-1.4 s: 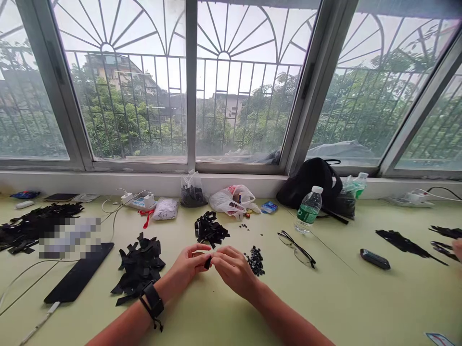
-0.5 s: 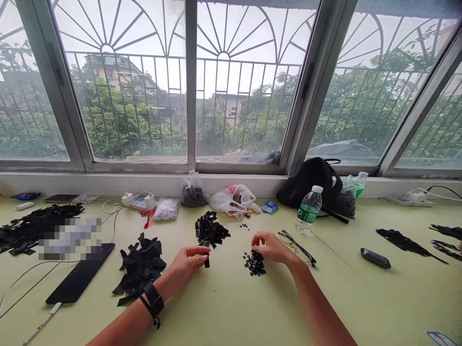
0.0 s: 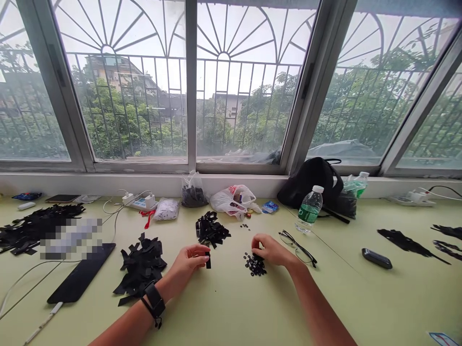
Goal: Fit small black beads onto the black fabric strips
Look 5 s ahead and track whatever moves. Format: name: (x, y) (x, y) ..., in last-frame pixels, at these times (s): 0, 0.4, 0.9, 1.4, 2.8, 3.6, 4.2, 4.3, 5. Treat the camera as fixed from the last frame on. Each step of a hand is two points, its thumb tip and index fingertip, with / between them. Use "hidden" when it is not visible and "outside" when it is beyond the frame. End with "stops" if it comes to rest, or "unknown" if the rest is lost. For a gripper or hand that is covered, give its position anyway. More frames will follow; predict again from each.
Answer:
right hand: (256, 251)/(255, 253) (242, 242)/(243, 244) (215, 261)/(217, 262) (213, 259)/(215, 258) (216, 257)/(216, 240) (210, 268)/(212, 252) (220, 259)/(214, 261) (219, 260)/(212, 261) (212, 261)/(210, 250)

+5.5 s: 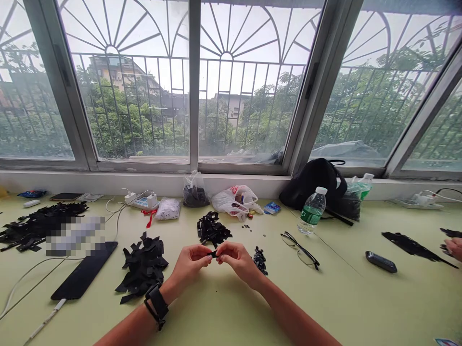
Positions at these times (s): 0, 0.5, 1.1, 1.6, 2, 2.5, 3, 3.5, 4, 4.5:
black fabric strip: (214, 254) (214, 254) (214, 244) hidden hidden hidden hidden hidden hidden hidden
black fabric strip: hidden hidden hidden hidden hidden (153, 233) (149, 237) (162, 233) (181, 230) (179, 233)
left hand: (215, 258)/(214, 255) (214, 255)/(212, 253) (207, 247)/(207, 249) (196, 250)/(197, 253) (152, 253)/(149, 255) (150, 234)/(147, 241) (149, 240)/(147, 242) (166, 237)/(172, 232) (181, 231)/(185, 224) (179, 226)/(178, 229)
right hand: (219, 257)/(218, 257) (222, 255)/(218, 253) (226, 245)/(222, 230) (228, 245)/(227, 248) (227, 245)/(226, 251) (226, 245)/(226, 250) (228, 245)/(228, 251) (254, 253)/(252, 255) (262, 257)/(260, 259) (259, 264)/(258, 262)

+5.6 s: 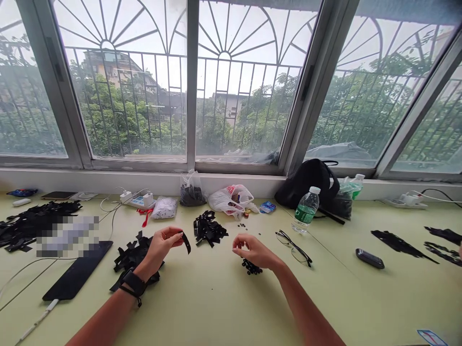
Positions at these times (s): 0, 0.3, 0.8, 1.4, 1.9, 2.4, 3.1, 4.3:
black fabric strip: (186, 241) (192, 253) (205, 256) (209, 253) (208, 264) (208, 265) (210, 257) (211, 262)
small black bead: (234, 250) (213, 264) (213, 265) (213, 265) hidden hidden hidden hidden
left hand: (184, 234)/(183, 233) (190, 245)/(192, 242) (205, 252)/(204, 235) (204, 250)/(202, 246) (204, 261)/(203, 254) (201, 263)/(203, 257) (205, 256)/(205, 254) (214, 268)/(216, 251)
right hand: (236, 252)/(235, 253) (216, 266)/(215, 267) (208, 259)/(210, 262) (217, 248)/(224, 256) (217, 260)/(224, 265) (219, 263)/(224, 267) (218, 251)/(225, 257) (213, 257)/(218, 260)

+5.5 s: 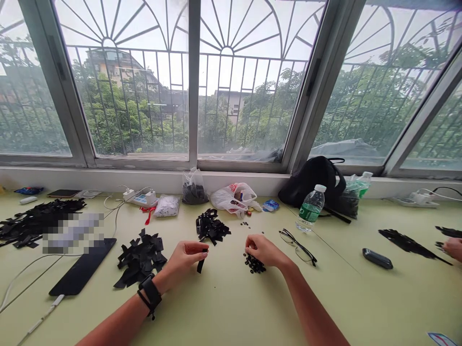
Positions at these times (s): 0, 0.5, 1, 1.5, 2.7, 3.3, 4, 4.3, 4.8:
black fabric strip: (201, 262) (204, 264) (205, 265) (205, 266) (209, 262) (211, 265) (212, 260) stops
left hand: (209, 255)/(210, 247) (213, 258)/(215, 253) (214, 258)/(216, 252) (213, 257)/(215, 252) (214, 261)/(210, 257) (212, 255)/(214, 258) (212, 257)/(211, 255) stops
right hand: (248, 251)/(249, 252) (211, 255)/(214, 258) (212, 255)/(214, 257) (212, 255)/(214, 255) (211, 261)/(215, 257) (218, 267)/(213, 265) (213, 259)/(214, 259) (213, 260)/(212, 257) (216, 261)/(213, 261)

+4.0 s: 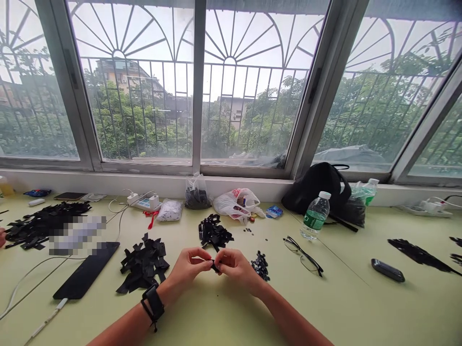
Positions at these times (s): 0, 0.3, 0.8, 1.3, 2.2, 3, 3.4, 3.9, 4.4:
black fabric strip: (215, 267) (216, 268) (214, 264) (216, 246) hidden hidden hidden hidden hidden
black fabric strip: hidden hidden hidden hidden hidden (147, 237) (190, 238) (215, 260) (210, 255)
left hand: (215, 264)/(213, 262) (215, 265)/(213, 263) (214, 262)/(212, 260) (208, 249)/(207, 249) (187, 239)/(189, 238) (150, 239)/(151, 239) (194, 232)/(196, 231) (216, 252)/(214, 243) (209, 243)/(201, 240)
right hand: (216, 266)/(217, 266) (216, 267)/(215, 264) (218, 268)/(216, 268) (224, 251)/(219, 245) (220, 266)/(215, 251) (226, 253)/(224, 253) (224, 248)/(221, 251) (214, 259)/(217, 267) (253, 255)/(252, 256)

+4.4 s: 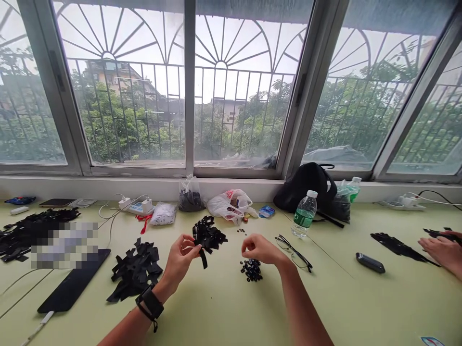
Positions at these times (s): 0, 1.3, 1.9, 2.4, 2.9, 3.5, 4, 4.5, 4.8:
black fabric strip: (203, 257) (198, 252) (199, 251) (208, 258) (210, 271) (211, 272) (210, 262) (212, 261) (208, 259)
small black bead: hidden (227, 260) (211, 274) (211, 274) hidden hidden hidden hidden hidden
left hand: (201, 244)/(194, 242) (202, 247)/(199, 240) (201, 247)/(199, 238) (209, 260)/(209, 259) (210, 270)/(209, 266) (208, 272)/(211, 268) (211, 262)/(215, 264) (215, 260)/(215, 269) (214, 258)/(214, 267)
right hand: (246, 254)/(245, 256) (230, 262)/(229, 265) (211, 263)/(212, 267) (209, 256)/(216, 264) (217, 270)/(222, 273) (218, 273)/(223, 276) (213, 260)/(221, 264) (212, 257)/(221, 262) (209, 258)/(214, 263)

